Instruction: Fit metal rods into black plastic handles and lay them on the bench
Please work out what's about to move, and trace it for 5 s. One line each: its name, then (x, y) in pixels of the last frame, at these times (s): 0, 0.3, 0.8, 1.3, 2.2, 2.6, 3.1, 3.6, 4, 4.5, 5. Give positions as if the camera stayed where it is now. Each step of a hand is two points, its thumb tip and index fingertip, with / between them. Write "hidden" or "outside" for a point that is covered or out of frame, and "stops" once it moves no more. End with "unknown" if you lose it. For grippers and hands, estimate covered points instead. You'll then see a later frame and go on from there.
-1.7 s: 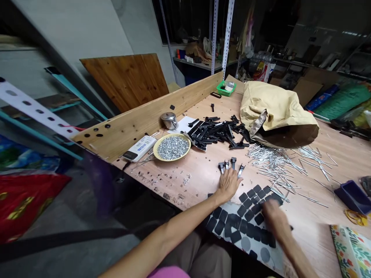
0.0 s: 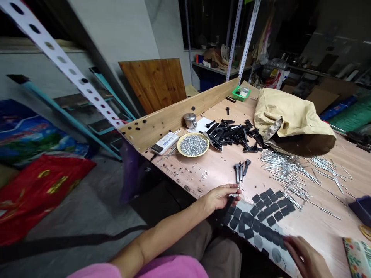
black plastic handle with metal rod: (228, 205) (207, 201) (184, 198) (198, 192) (215, 201) (219, 202) (220, 205) (225, 198) (237, 207) (286, 216) (294, 215)
left hand: (241, 189)/(237, 186) (223, 180)/(219, 182) (200, 171)/(197, 176) (212, 174)/(216, 176) (228, 199)/(231, 200) (228, 198)/(234, 201) (231, 202)/(236, 204) (240, 192)/(239, 195) (244, 186)/(243, 189) (242, 194)/(239, 184) (238, 185)/(235, 176)
right hand: (282, 243)/(280, 242) (231, 176)/(229, 178) (210, 170)/(207, 172) (214, 171)/(220, 170) (231, 197)/(229, 197) (233, 199)/(232, 201) (236, 202)/(234, 204) (252, 192)/(245, 203) (243, 199)/(239, 194) (276, 199)/(274, 201) (272, 204)/(270, 206)

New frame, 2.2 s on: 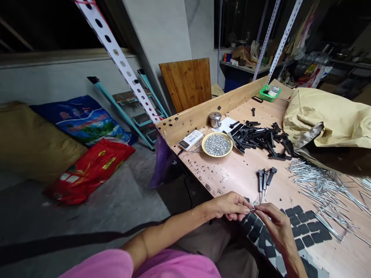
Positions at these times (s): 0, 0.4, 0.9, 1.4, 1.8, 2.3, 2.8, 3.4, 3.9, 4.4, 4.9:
black plastic handle with metal rod: (237, 211) (241, 213) (242, 216) (248, 210) (260, 223) (320, 247) (333, 249) (307, 245) hidden hidden hidden
black plastic handle with metal rod: (270, 178) (270, 178) (270, 178) (270, 178) (270, 178) (270, 178) (270, 178) (270, 178) (270, 178) (271, 172) (213, 198)
left hand: (253, 213)/(254, 213) (252, 211)/(258, 216) (254, 216)/(261, 219) (267, 208)/(265, 211) (274, 203)/(270, 204) (266, 208)/(263, 196) (263, 197)/(259, 186) (264, 196)/(262, 186) (273, 187)/(270, 179) (269, 175)/(266, 177) (221, 179)/(216, 176)
right hand: (257, 211)/(253, 211) (259, 215)/(256, 215) (262, 218)/(257, 219) (280, 210)/(270, 220) (268, 215)/(262, 207) (309, 224)/(303, 224) (303, 228)/(298, 229) (292, 228)/(289, 231) unknown

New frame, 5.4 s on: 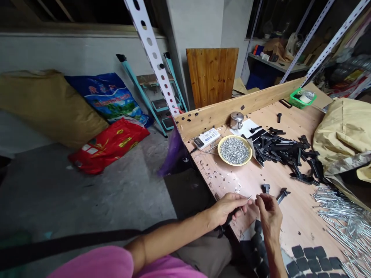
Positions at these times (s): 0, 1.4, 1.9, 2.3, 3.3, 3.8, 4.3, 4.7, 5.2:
black plastic handle with metal rod: (228, 219) (253, 240) (260, 247) (262, 253) outside outside outside outside hidden
black plastic handle with metal rod: (281, 197) (281, 197) (281, 197) (281, 197) (281, 197) (282, 199) (286, 203) (299, 223) (272, 244)
left hand: (252, 200)/(251, 204) (274, 250)/(274, 249) (277, 254)/(283, 253) (281, 262)/(289, 264) (317, 274)/(301, 261) (289, 215)/(285, 205) (297, 215)/(294, 211) (311, 217)/(310, 233) (298, 260)/(293, 237)
right hand: (259, 196)/(260, 196) (280, 251)/(275, 249) (292, 262)/(286, 261) (293, 261)/(286, 271) outside/(286, 261) outside outside outside outside

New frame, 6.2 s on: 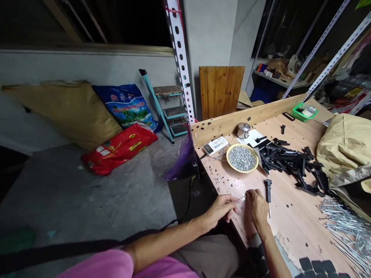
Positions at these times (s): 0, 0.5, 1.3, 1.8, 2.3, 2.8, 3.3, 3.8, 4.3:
black plastic handle with metal rod: (225, 211) (239, 217) (253, 245) (257, 250) (255, 262) (265, 264) (261, 259) outside outside
left hand: (240, 202)/(240, 203) (256, 214)/(258, 211) (272, 252)/(273, 245) (274, 254)/(277, 257) (283, 276)/outside (286, 272)/(282, 276) (289, 267)/(288, 269) outside outside
right hand: (249, 193)/(246, 195) (263, 211)/(266, 210) (280, 253)/(274, 249) (283, 260)/(276, 253) (287, 274)/(278, 263) (293, 277)/(284, 270) (300, 273)/(290, 266) outside outside

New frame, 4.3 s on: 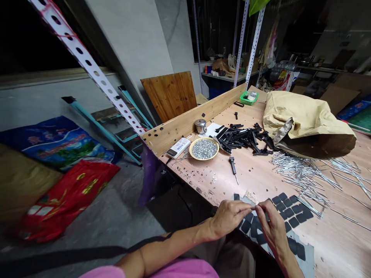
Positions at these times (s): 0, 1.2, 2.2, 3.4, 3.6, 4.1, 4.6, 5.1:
black plastic handle with metal rod: (237, 212) (316, 225) (305, 230) hidden hidden hidden hidden hidden
black plastic handle with metal rod: (232, 165) (232, 165) (233, 167) (224, 193) (207, 188) (198, 189) (209, 198) (219, 191)
left hand: (251, 210)/(257, 211) (269, 198)/(264, 190) (238, 174)/(231, 160) (230, 199)/(239, 188) (204, 184)/(218, 181) (207, 172)/(208, 174) (225, 176)/(227, 180) (233, 180)/(236, 188)
right hand: (258, 206)/(256, 213) (299, 207)/(296, 211) (286, 215)/(285, 217) (244, 188)/(244, 187) (221, 172)/(219, 173) (218, 171)/(216, 173) (231, 172)/(236, 174) (237, 179)/(243, 180)

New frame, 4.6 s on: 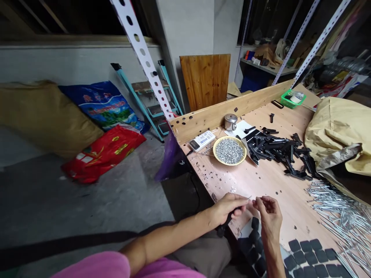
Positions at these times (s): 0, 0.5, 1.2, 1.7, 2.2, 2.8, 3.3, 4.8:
black plastic handle with metal rod: (227, 222) (242, 219) (245, 229) (246, 236) (240, 231) (227, 216) (228, 220) (241, 228)
left hand: (252, 202)/(251, 205) (266, 218)/(264, 223) (267, 236)/(266, 230) (267, 246)/(266, 242) (253, 235)/(256, 236) (243, 216)/(244, 222) (244, 218)/(247, 220) (257, 227)/(261, 228)
right hand: (258, 197)/(262, 199) (269, 213)/(273, 215) (270, 235)/(265, 232) (271, 244)/(264, 242) (261, 241)/(257, 237) (246, 220)/(243, 219) (250, 218)/(245, 218) (261, 231)/(258, 226)

